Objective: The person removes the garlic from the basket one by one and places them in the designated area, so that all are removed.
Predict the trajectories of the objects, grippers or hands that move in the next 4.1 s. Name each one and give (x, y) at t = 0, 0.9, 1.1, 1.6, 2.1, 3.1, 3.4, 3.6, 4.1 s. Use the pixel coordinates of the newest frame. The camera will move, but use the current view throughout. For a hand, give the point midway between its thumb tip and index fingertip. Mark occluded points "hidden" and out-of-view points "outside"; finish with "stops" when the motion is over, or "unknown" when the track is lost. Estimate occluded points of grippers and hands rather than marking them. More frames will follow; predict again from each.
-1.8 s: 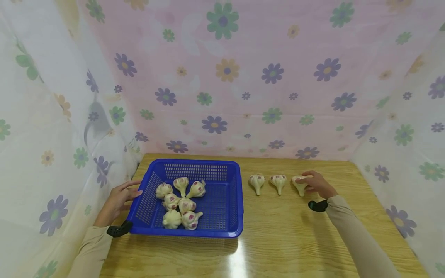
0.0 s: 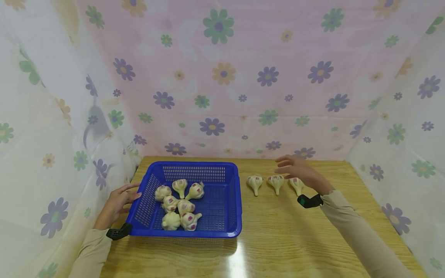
right hand: (281, 166) (252, 169) (247, 170) (235, 175) (225, 176) (205, 183) (201, 187) (198, 189) (198, 189)

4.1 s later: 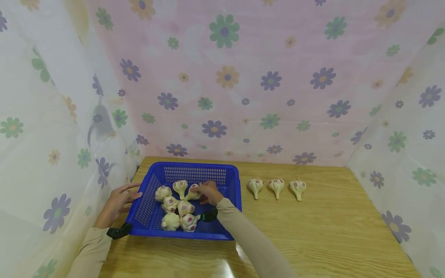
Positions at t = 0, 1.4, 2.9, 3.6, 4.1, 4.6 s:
white garlic bulb with purple marks: (195, 192) (187, 192) (198, 185) (206, 176) (216, 176) (228, 176)
right hand: (199, 190) (194, 188) (202, 180) (210, 170) (220, 170) (233, 171)

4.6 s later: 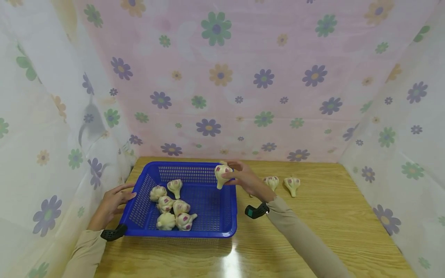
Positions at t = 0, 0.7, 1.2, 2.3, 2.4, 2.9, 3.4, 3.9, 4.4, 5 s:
white garlic bulb with purple marks: (222, 175) (237, 175) (246, 174) (269, 174) (271, 174) (280, 174) (291, 173) (299, 176) (306, 178) (312, 182)
right hand: (228, 169) (243, 170) (252, 169) (274, 168) (275, 168) (286, 168) (297, 167) (306, 169) (312, 171) (316, 176)

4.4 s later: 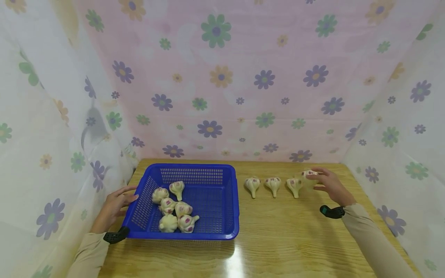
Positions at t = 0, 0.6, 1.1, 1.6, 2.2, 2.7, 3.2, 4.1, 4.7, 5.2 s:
white garlic bulb with purple marks: (309, 179) (314, 183) stops
right hand: (315, 172) (318, 177) (319, 181) (321, 179) (325, 179) (321, 180) (318, 181) (318, 181) (314, 172) (302, 164)

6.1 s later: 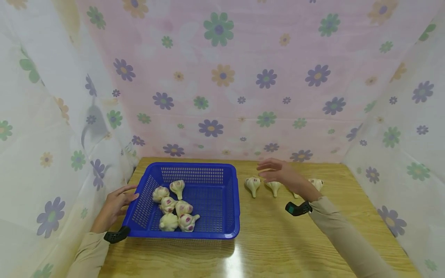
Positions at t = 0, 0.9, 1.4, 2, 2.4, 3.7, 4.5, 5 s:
white garlic bulb with purple marks: (187, 222) (187, 222) (187, 222) (187, 222) (186, 223) (194, 221) (201, 212) (208, 208)
right hand: (265, 170) (230, 185) (209, 199) (193, 214) (192, 221) (192, 223) (200, 212) (209, 208)

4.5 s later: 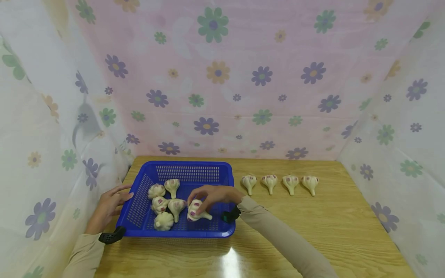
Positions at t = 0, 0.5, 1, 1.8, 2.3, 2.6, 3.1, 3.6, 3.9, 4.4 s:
white garlic bulb with purple marks: (197, 211) (204, 206) (214, 201) (231, 193) (241, 189) (247, 187) (256, 186) (266, 183) (273, 182) (284, 180)
right hand: (196, 211) (204, 206) (215, 200) (233, 191) (244, 189) (250, 187) (259, 185) (270, 182) (277, 181) (289, 179)

